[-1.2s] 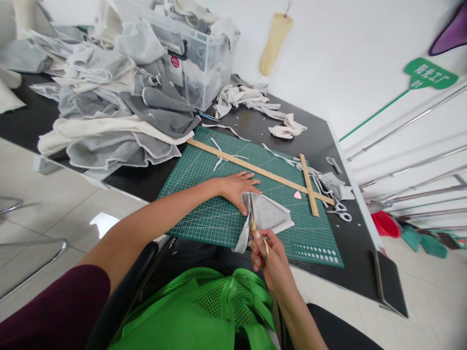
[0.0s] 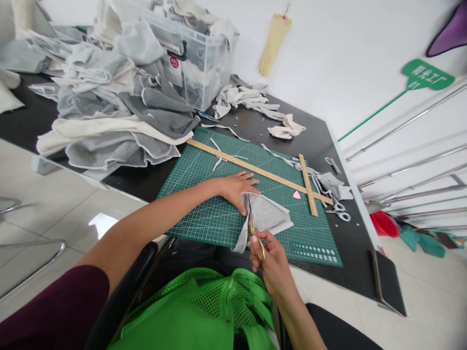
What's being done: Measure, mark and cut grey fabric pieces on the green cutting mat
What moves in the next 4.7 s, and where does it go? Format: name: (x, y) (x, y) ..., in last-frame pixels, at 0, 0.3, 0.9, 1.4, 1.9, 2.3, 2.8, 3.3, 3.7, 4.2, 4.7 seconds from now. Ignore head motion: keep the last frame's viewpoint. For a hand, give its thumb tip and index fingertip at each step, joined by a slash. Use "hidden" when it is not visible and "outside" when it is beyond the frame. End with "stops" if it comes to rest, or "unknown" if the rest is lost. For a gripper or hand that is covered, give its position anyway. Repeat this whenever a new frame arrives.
gold-handled scissors: (252, 230) (252, 230) (254, 233) (259, 241) (265, 239) (272, 233) (261, 246) (262, 248) (261, 254) (264, 258) (261, 272)
grey fabric piece with white hem: (266, 214) (266, 215) (266, 214) (248, 184) (246, 180) (252, 185) (246, 183) (232, 193) (229, 195) stops
narrow grey fabric strip: (242, 238) (242, 238) (242, 238) (243, 215) (258, 214) (281, 203) (273, 202) stops
right hand: (254, 237)/(253, 239) (254, 237)/(252, 239) (256, 240)/(255, 242) (263, 252)/(261, 251) (269, 251)/(266, 251) (271, 242)/(271, 245) (265, 257)/(262, 257) (265, 255)/(262, 255) (261, 271)/(261, 264) (268, 273)/(264, 270) (264, 295)/(260, 292)

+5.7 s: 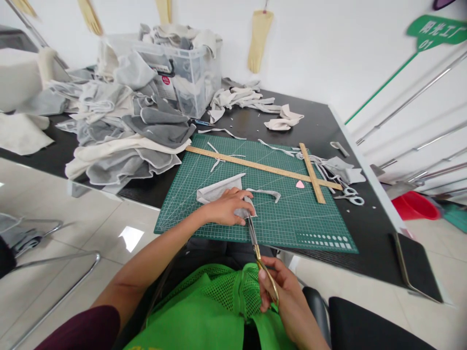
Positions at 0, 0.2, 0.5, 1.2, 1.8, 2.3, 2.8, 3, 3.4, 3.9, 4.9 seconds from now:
gold-handled scissors: (258, 253) (257, 252) (256, 247) (254, 241) (251, 240) stops
left hand: (243, 225)/(254, 218) (243, 225)/(254, 217) (243, 225)/(253, 217) (242, 225)/(253, 218) (242, 226)/(252, 217) (244, 226)/(254, 204) (244, 218)/(244, 215) (243, 218)/(245, 217) (241, 219)/(244, 221) stops
right hand: (260, 268)/(256, 263) (259, 265)/(255, 260) (257, 260)/(255, 256) (254, 250)/(254, 250) (249, 251)/(251, 251) (253, 251)/(254, 252) stops

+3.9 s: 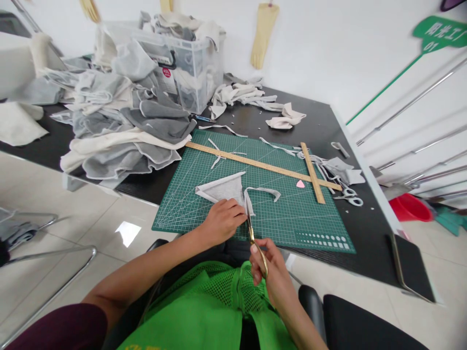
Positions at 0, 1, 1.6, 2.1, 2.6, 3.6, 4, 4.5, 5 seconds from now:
left hand: (242, 218)/(245, 218) (242, 218)/(244, 219) (240, 219)/(244, 219) (242, 219)/(245, 220) (242, 220)/(246, 219) (245, 223)/(244, 221) (243, 207)/(244, 208) (245, 214)/(246, 197) (240, 215)/(241, 208)
right hand: (252, 246)/(254, 248) (253, 248)/(254, 251) (252, 250)/(252, 250) (253, 250)/(253, 251) (253, 242)/(255, 244) (253, 245)/(254, 246) (254, 251)/(256, 252) (252, 256)/(254, 254) (257, 253)/(258, 254)

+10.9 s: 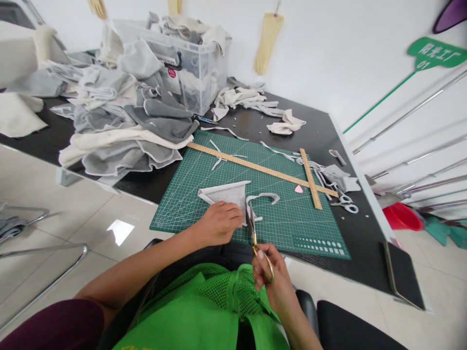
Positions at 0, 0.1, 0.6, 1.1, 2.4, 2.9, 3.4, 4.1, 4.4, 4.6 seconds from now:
gold-handled scissors: (254, 238) (259, 241) (279, 232) (336, 214) hidden hidden (296, 158) (290, 163) (291, 161) (299, 159)
grey fabric piece with white hem: (230, 196) (230, 196) (230, 192) (241, 186) (257, 175) (259, 176) (260, 174) (254, 175) (252, 176) (255, 174)
narrow grey fabric strip: (259, 195) (259, 195) (268, 196) (312, 191) (343, 200) stops
left hand: (240, 225)/(243, 222) (242, 227)/(242, 223) (244, 223)/(247, 209) (248, 218)/(256, 202) (261, 182)/(262, 175) (260, 181)/(259, 175) (265, 177)/(256, 175) (252, 168)/(251, 164) (247, 167)/(246, 165) (249, 169)/(247, 168)
right hand: (258, 250)/(258, 253) (264, 252)/(262, 255) (283, 241)/(280, 245) (335, 220)/(332, 224) unknown

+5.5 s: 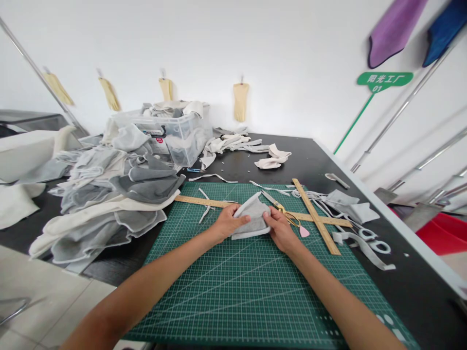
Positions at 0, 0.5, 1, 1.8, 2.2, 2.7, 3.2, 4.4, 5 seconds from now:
grey fabric piece with white hem: (250, 218) (251, 213) (250, 221) (245, 219) (247, 219) (242, 210) (248, 200) (241, 214) (242, 219)
left hand: (249, 214)/(246, 213) (241, 202)/(238, 211) (244, 208)/(234, 216) (236, 201)/(234, 209) (236, 201)/(235, 208) (227, 192)/(229, 200) (236, 202)/(233, 188) (241, 205)/(235, 212) (239, 203)/(237, 204)
right hand: (264, 213)/(262, 215) (269, 210)/(267, 209) (262, 217)/(263, 210) (255, 218)/(262, 220) (263, 222)/(257, 216) (252, 214)/(253, 205) (263, 199)/(263, 191) (240, 212)/(246, 207) (242, 201)/(251, 201)

